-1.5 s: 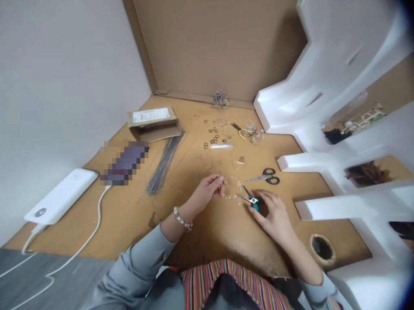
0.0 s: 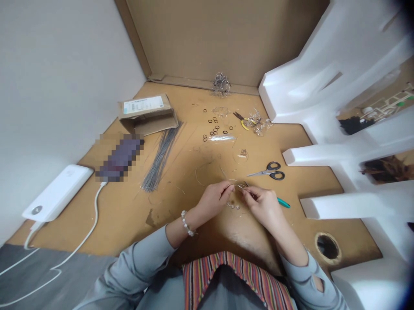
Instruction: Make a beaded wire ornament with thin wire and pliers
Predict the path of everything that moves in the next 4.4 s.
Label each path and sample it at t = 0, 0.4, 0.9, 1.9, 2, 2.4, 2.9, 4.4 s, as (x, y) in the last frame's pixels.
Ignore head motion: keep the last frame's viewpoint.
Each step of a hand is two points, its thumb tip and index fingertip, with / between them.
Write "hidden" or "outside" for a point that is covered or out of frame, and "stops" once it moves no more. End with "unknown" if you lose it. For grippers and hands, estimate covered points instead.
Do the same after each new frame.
beaded wire loop ornament: (235, 197) (236, 201) (235, 201) (235, 192) (235, 192) (234, 193) (234, 193) (252, 147)
left hand: (232, 186)/(233, 194) (235, 191)/(236, 191) (235, 189)/(235, 191) (231, 184)/(229, 182) (231, 183)/(228, 182) (229, 181)/(226, 183) (231, 183)/(228, 185) (247, 131)/(247, 133)
right hand: (245, 191)/(240, 195) (240, 193)/(235, 191) (240, 191)/(236, 195) (248, 185)/(243, 185) (248, 185)/(243, 185) (248, 185)/(244, 185) (244, 191)/(242, 192) (270, 149)/(263, 136)

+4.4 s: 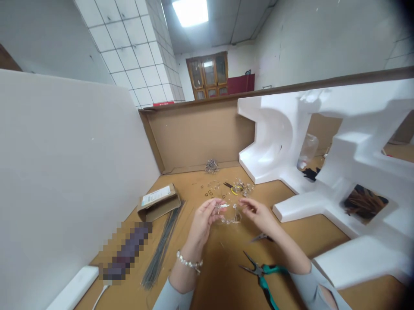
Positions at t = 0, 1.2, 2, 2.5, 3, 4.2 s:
beaded wire loop ornament: (229, 213) (235, 216) (234, 218) stops
left hand: (218, 202)/(223, 203) (237, 216)/(231, 208) (234, 217)/(228, 207) (232, 218)/(227, 206) (229, 216)/(231, 208) (227, 216)/(229, 207)
right hand: (242, 211)/(238, 201) (244, 210)/(244, 216) (245, 212)/(248, 212) (244, 211)/(243, 202) (246, 209)/(240, 211) (251, 217)/(245, 206)

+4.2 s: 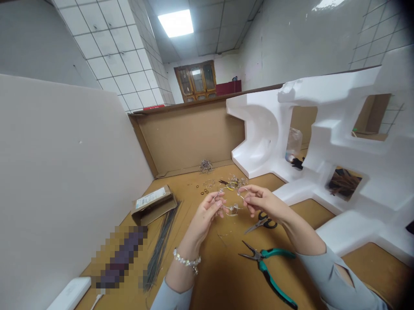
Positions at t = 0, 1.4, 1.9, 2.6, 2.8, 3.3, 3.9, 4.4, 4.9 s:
beaded wire loop ornament: (232, 203) (233, 218) (237, 224) (232, 233) (231, 233) (236, 229) (222, 213) (231, 216) (224, 212)
left hand: (222, 201)/(223, 195) (238, 227)/(239, 202) (242, 238)/(223, 203) (196, 227)/(212, 196) (198, 216)/(220, 191) (226, 203)/(242, 201) (211, 194)/(213, 213) (223, 209)/(224, 208) (218, 203)/(217, 202)
right hand: (244, 200)/(239, 192) (225, 236)/(233, 183) (233, 244)/(237, 192) (220, 264)/(230, 212) (222, 256)/(221, 216) (226, 242)/(229, 209) (233, 201)/(228, 209) (237, 199)/(234, 208) (237, 203)/(232, 199)

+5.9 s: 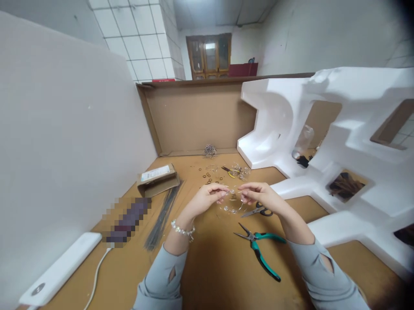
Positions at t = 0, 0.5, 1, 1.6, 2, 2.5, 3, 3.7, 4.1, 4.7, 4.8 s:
beaded wire loop ornament: (232, 201) (233, 196) (233, 192) (235, 190) (237, 193) (240, 201) (238, 205) (237, 196) (236, 194) (231, 191) (228, 189)
left hand: (227, 193)/(229, 191) (227, 191)/(228, 187) (227, 189)/(226, 186) (226, 187)/(223, 186) (228, 185)/(225, 181) (233, 191)/(234, 188) (228, 190)/(230, 191) (227, 192)/(232, 183) (228, 192)/(234, 182) (221, 185)/(225, 186) (216, 182)/(219, 185)
right hand: (242, 191)/(238, 189) (240, 197)/(238, 192) (243, 192)/(241, 186) (234, 206)/(234, 173) (245, 188)/(232, 178) (247, 181)/(229, 184) (236, 190)/(224, 188) (241, 187)/(234, 180) (239, 189)/(235, 176) (245, 192)/(238, 173) (251, 183)/(236, 174)

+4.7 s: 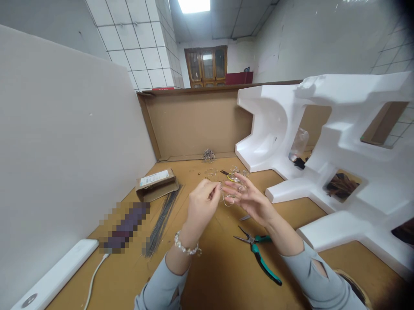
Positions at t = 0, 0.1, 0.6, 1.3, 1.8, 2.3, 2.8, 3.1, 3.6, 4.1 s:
left hand: (219, 187)/(223, 188) (214, 184)/(218, 187) (216, 187)/(216, 196) (219, 190)/(215, 200) (222, 194)/(221, 201) (238, 197)/(231, 184) (229, 187)/(231, 193) (225, 185)/(227, 191) stops
right hand: (243, 193)/(235, 175) (248, 184)/(234, 176) (247, 183)/(234, 178) (247, 178)/(238, 185) (245, 184)/(242, 183) (240, 191)/(241, 187) (238, 196)/(238, 192) (243, 189)/(238, 187) (249, 184)/(238, 185) (248, 185)/(239, 185)

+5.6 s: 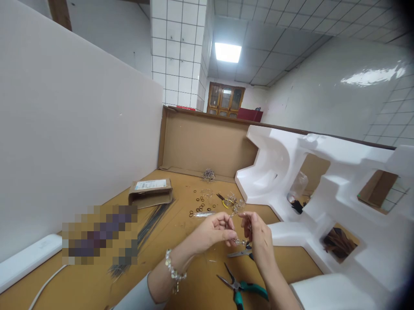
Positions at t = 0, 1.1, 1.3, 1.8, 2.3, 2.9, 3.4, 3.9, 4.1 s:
beaded wire loop ornament: (237, 231) (238, 234) (240, 234) (241, 232) (225, 218) (229, 223) (230, 218) (227, 230) (228, 233)
left hand: (239, 235)/(233, 230) (236, 225)/(238, 218) (240, 232)/(237, 210) (242, 243)/(245, 214) (218, 205)/(225, 200) (222, 208)/(232, 202) (224, 211)/(225, 201) (223, 208)/(228, 216) (224, 209)/(227, 215)
right hand: (254, 214)/(241, 217) (239, 218)/(239, 229) (245, 214)/(241, 227) (245, 216)/(241, 225) (236, 222)/(233, 212) (238, 218)/(234, 210) (242, 216)/(240, 209) (242, 214)/(233, 218) (243, 213)/(232, 217)

